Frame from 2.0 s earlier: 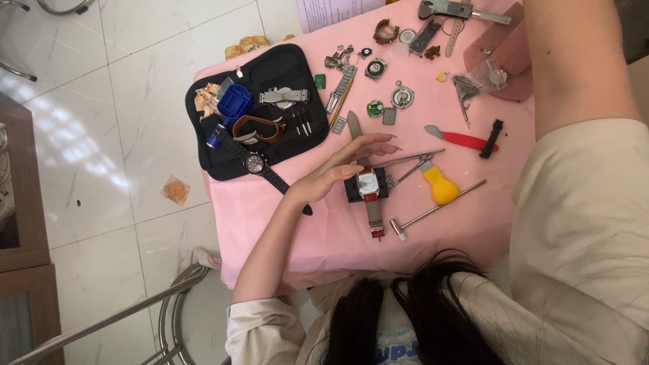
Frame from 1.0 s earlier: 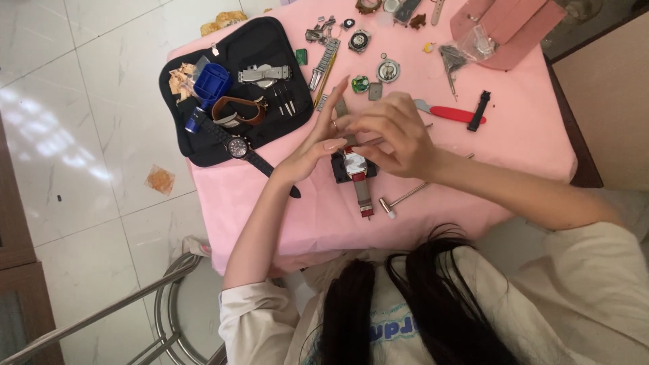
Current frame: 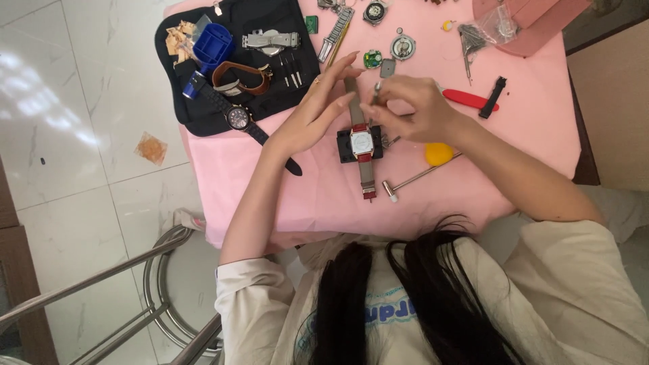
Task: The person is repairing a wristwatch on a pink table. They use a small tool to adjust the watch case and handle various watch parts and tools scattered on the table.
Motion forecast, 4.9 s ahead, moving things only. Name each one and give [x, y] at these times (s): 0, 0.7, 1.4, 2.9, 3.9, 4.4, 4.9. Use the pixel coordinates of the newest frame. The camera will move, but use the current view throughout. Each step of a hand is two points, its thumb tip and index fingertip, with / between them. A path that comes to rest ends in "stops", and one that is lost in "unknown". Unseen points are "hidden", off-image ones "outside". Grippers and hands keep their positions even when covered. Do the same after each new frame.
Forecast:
small silver precision screwdriver: [376, 95] [372, 104] [369, 112] hidden hidden hidden hidden
left hand: [349, 98]/[355, 55] [365, 152]/[369, 76] [368, 150]/[370, 78] [370, 136]/[380, 120] [374, 133]/[387, 113] stops
right hand: [367, 107]/[373, 106] [366, 117]/[372, 110] [365, 122]/[368, 114] [363, 128]/[370, 126] [365, 125]/[372, 119] stops

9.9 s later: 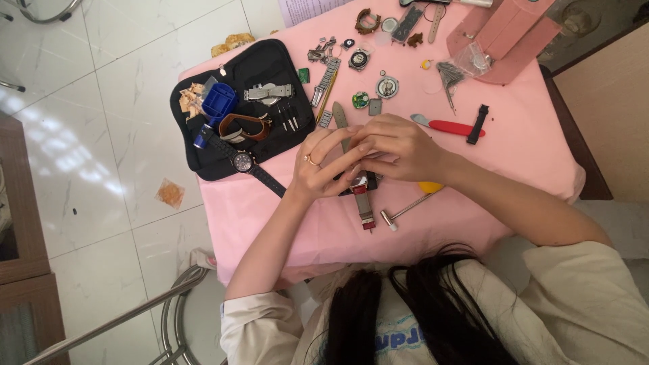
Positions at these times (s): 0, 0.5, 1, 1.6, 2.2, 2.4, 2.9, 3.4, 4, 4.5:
left hand: [357, 166]/[368, 147] [350, 166]/[366, 147] [354, 167]/[366, 147] [353, 167]/[367, 147] [356, 165]/[369, 147] [351, 162]/[367, 144] [350, 160]/[364, 140] [355, 166]/[369, 145] [354, 181]/[373, 155] [359, 185]/[376, 157]
right hand: [352, 163]/[357, 151] [585, 75]/[583, 83] [529, 112]/[530, 104] [538, 110]/[532, 104] [563, 63]/[548, 60] [585, 38]/[566, 43] [382, 156]/[376, 145] [355, 164]/[356, 156] [363, 174]/[354, 171] [364, 176]/[355, 175]

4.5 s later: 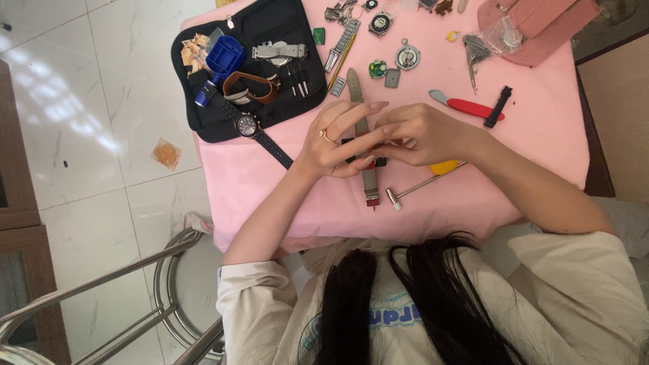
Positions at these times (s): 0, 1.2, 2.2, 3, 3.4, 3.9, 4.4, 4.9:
left hand: [370, 159]/[392, 131] [373, 159]/[391, 139] [372, 158]/[388, 138] [366, 159]/[383, 141] [364, 163]/[373, 150] stops

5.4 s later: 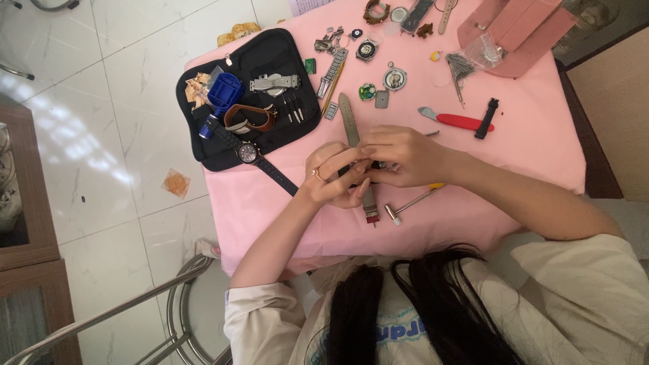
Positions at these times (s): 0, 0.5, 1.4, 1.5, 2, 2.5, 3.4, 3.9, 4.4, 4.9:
left hand: [365, 183]/[367, 168] [366, 182]/[367, 169] [366, 182]/[367, 166] [365, 183]/[368, 168] [363, 184]/[365, 167] [367, 185]/[367, 170] [368, 181]/[368, 166] [368, 185]/[370, 169] [343, 170]/[348, 150] [345, 169]/[352, 147]
right hand: [359, 174]/[366, 166] [359, 173]/[367, 167] [360, 173]/[366, 167] [359, 173]/[365, 166] [358, 176]/[368, 166] [359, 174]/[365, 168] [358, 173]/[364, 167] [357, 174]/[367, 166] [352, 175]/[358, 174] [340, 179]/[349, 177]

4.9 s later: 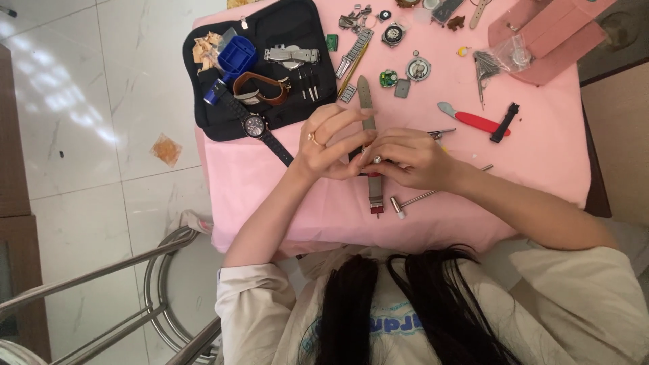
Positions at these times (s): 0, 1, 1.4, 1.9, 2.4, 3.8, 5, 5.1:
small silver precision screwdriver: [376, 160] hidden hidden hidden hidden [385, 131] hidden hidden
left hand: [367, 154]/[378, 132] [380, 161]/[397, 111] [382, 163]/[399, 115] [382, 162]/[397, 116] [382, 164]/[399, 118] [379, 168]/[388, 101] [373, 143]/[398, 124] [377, 148]/[402, 135]
right hand: [361, 164]/[370, 163] [361, 163]/[362, 161] [360, 164]/[365, 158] [360, 164]/[366, 158] [362, 163]/[367, 160] [377, 139]/[383, 136] [379, 138]/[393, 142] [381, 136]/[394, 141]

